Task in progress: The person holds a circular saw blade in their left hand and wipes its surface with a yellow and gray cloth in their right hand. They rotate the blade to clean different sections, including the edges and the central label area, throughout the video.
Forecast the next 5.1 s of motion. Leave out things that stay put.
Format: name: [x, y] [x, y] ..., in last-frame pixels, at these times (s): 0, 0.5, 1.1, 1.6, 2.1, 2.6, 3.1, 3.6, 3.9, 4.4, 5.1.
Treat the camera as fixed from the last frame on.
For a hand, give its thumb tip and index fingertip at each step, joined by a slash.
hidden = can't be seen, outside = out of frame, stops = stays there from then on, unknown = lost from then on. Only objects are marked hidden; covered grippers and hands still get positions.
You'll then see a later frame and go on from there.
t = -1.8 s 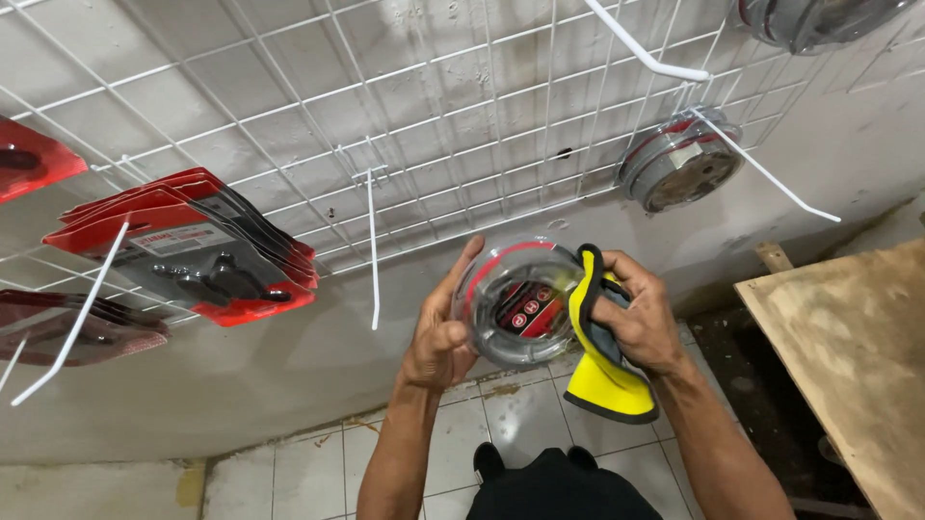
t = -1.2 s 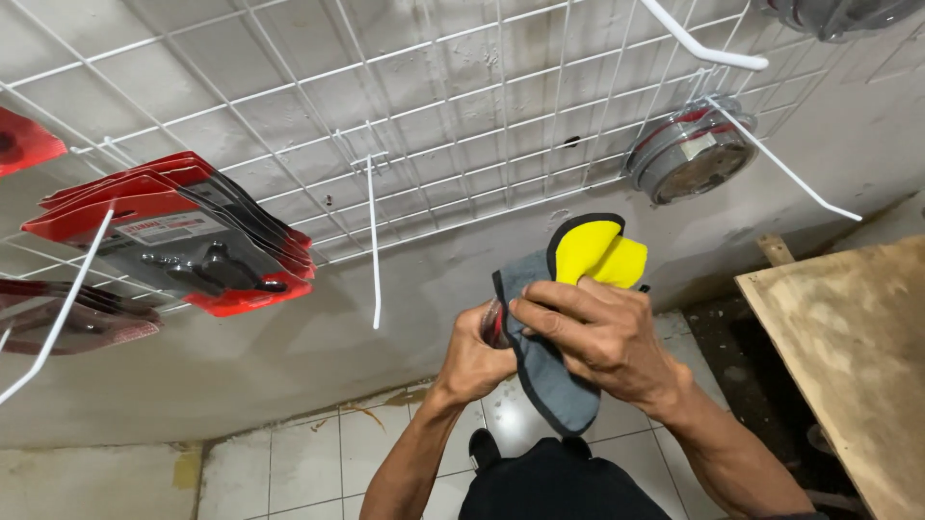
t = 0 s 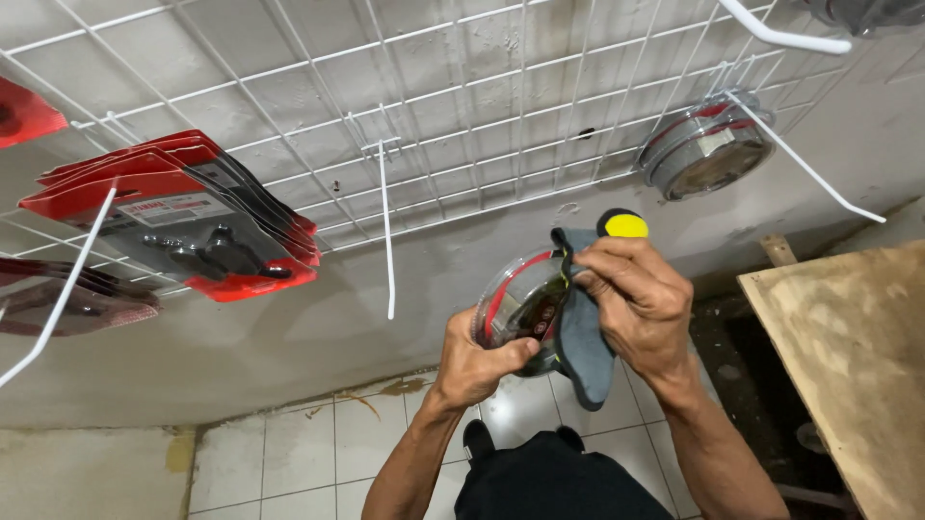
round metal part in clear plastic package with red and black label: [529, 308] [536, 282] [521, 295] [522, 289] [535, 272] [511, 296] [540, 281] [529, 305] [511, 321] [494, 283] [497, 282]
yellow and gray cloth: [587, 306] [569, 334] [579, 315] [579, 322] [568, 330] [580, 313] [565, 352] [584, 288] [559, 313] [541, 355] [560, 364]
left hand: [546, 346]/[530, 333] [532, 332]/[531, 298] [542, 342]/[532, 310] [537, 348]/[535, 305] [514, 328]/[537, 278] [520, 348]/[527, 311] [522, 327]/[529, 284] [547, 344]/[536, 317] [533, 355]/[521, 331] [486, 312]/[470, 279] [467, 309]/[473, 273]
right hand: [576, 266]/[572, 261] [549, 336]/[523, 311] [570, 305]/[539, 282] [568, 321]/[524, 310] [554, 342]/[516, 317] [560, 294]/[534, 282] [545, 339]/[521, 328] [584, 281]/[560, 278] [539, 292]/[529, 277] [562, 314]/[556, 282] [572, 307]/[570, 305]

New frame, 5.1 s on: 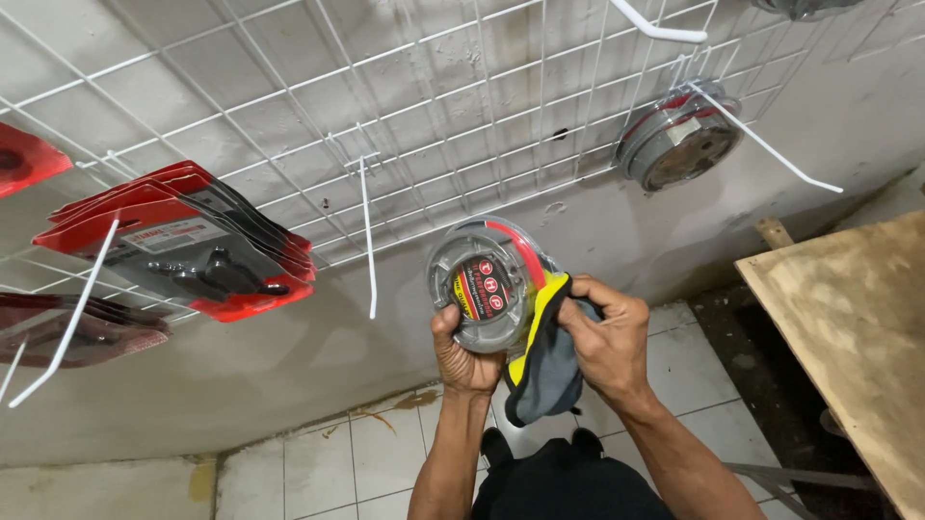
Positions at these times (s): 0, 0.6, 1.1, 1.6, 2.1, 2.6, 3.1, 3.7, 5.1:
round metal part in clear plastic package with red and black label: [487, 286] [487, 302] [487, 300] [481, 302] [478, 301] [515, 318] [499, 297] [505, 304] [503, 295]
yellow and gray cloth: [543, 354] [563, 344] [556, 339] [542, 352] [548, 367] [623, 317] [553, 308] [557, 312] [545, 308]
left hand: [460, 313]/[464, 279] [463, 335]/[459, 287] [460, 330]/[460, 286] [457, 327]/[465, 287] [450, 326]/[459, 288] [480, 337]/[502, 295] [493, 334]/[468, 301] [509, 336]/[501, 311] [514, 321]/[501, 325]
right hand: [550, 299]/[548, 298] [557, 290]/[567, 294] [560, 276]/[565, 309] [536, 297]/[542, 294] [540, 334]/[537, 311] [662, 272]/[668, 260] [565, 291]/[570, 278] [566, 274]/[569, 268] [550, 278]/[546, 253]

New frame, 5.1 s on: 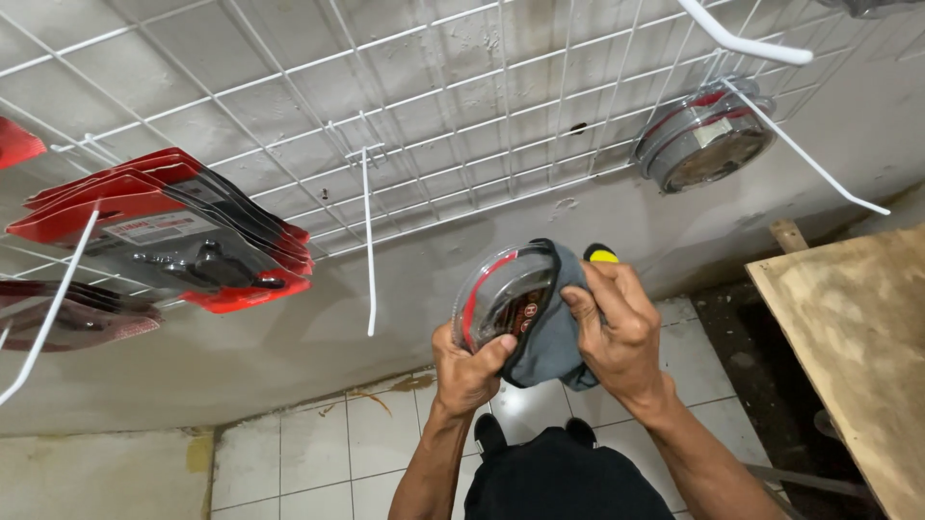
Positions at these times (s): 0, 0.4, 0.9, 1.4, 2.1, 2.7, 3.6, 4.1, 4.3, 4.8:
round metal part in clear plastic package with red and black label: [513, 302] [503, 282] [495, 277] [499, 264] [503, 300] [508, 299] [512, 298] [519, 297] stops
yellow and gray cloth: [558, 318] [539, 352] [582, 389] [523, 312] [539, 317] [550, 313] [561, 318] [569, 305] [570, 314] [571, 326]
left hand: [524, 331]/[510, 334] [494, 324]/[494, 289] [455, 301]/[467, 258] [509, 327]/[443, 312] [447, 306]/[490, 291] [459, 308]/[505, 300] [455, 291]/[499, 289] [460, 292]/[504, 284] [457, 296]/[499, 284] [453, 298]/[497, 279]
right hand: [565, 286]/[562, 260] [560, 320]/[561, 303] [611, 351]/[606, 351] [496, 340]/[488, 312] [535, 312]/[517, 296] [546, 310]/[512, 292] [563, 321]/[529, 296] [576, 307]/[536, 283] [568, 336]/[526, 314] [582, 351]/[543, 321]

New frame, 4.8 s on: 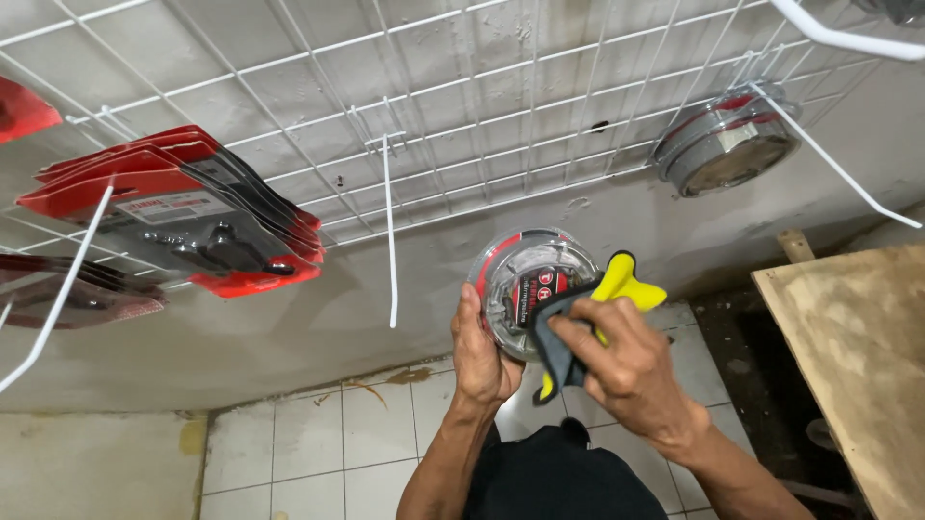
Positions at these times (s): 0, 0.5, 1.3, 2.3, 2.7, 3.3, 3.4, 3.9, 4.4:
yellow and gray cloth: [581, 321] [585, 326] [585, 319] [575, 330] [570, 325] [565, 357] [566, 360] [595, 321] [593, 316]
left hand: [463, 288]/[508, 271] [458, 285]/[500, 273] [457, 286]/[502, 276] [476, 297]/[525, 308] [483, 304]/[528, 327] [470, 294]/[514, 290] [474, 295]/[518, 289] [469, 295]/[512, 282] [466, 296]/[511, 286]
right hand: [590, 347]/[554, 314] [606, 309]/[576, 276] [598, 321]/[564, 294] [576, 327]/[531, 298] [562, 331]/[522, 313] [576, 381]/[530, 354] [575, 383]/[534, 354] [613, 327]/[574, 306] [600, 302]/[571, 276]

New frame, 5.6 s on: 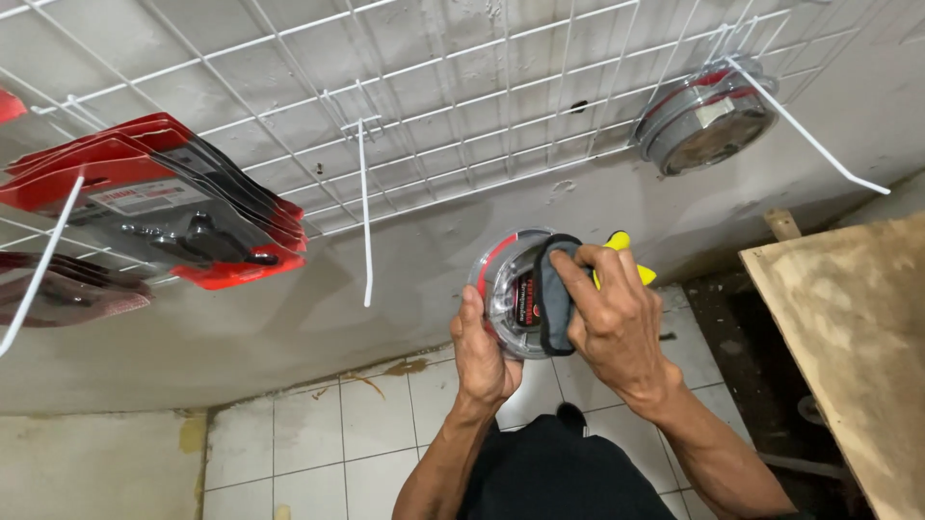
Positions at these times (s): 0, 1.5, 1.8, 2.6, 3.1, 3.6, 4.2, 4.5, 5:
round metal part in clear plastic package with red and black label: [526, 293] [508, 268] [517, 270] [507, 277] [513, 299] [512, 313] [519, 284] [533, 294] [519, 257]
yellow and gray cloth: [571, 292] [569, 309] [541, 325] [599, 316] [581, 325] [657, 293] [561, 355] [591, 334] [548, 353]
left hand: [463, 287]/[506, 280] [442, 273]/[478, 248] [447, 279]/[493, 267] [428, 279]/[469, 252] [436, 283]/[487, 263] [447, 285]/[483, 270] [444, 286]/[488, 260] [462, 292]/[504, 263] [494, 288]/[493, 246]
right hand: [586, 278]/[551, 255] [587, 320]/[550, 299] [553, 338]/[515, 311] [628, 274]/[602, 253] [591, 280]/[588, 271] [724, 242]/[711, 240] [593, 294]/[581, 299] [614, 272]/[600, 277] [579, 298]/[573, 288]

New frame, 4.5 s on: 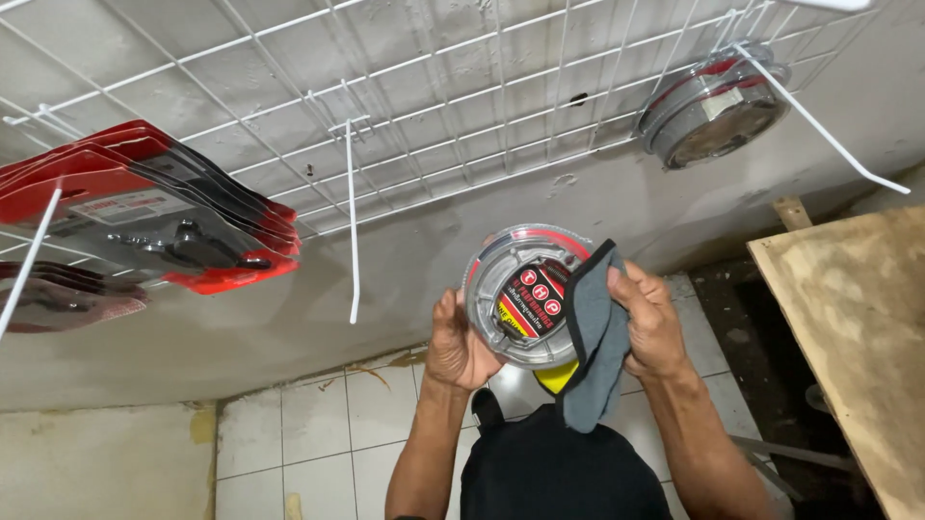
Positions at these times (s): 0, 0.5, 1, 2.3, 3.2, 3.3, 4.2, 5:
round metal part in clear plastic package with red and black label: [529, 296] [514, 260] [504, 265] [511, 279] [517, 280] [525, 275] [525, 285] [530, 277]
yellow and gray cloth: [590, 335] [546, 355] [571, 300] [550, 291] [556, 291] [553, 309] [565, 294] [560, 324]
left hand: [457, 296]/[500, 265] [488, 292]/[487, 248] [480, 291]/[481, 262] [496, 310]/[500, 278] [504, 315]/[512, 287] [500, 315]/[506, 286] [506, 315]/[514, 289] [504, 317]/[515, 290]
right hand: [613, 272]/[599, 276] [576, 299]/[571, 289] [580, 270]/[587, 258] [546, 282]/[539, 269] [529, 282]/[523, 271] [522, 309]/[510, 297] [549, 288]/[536, 273] [531, 336]/[512, 318]

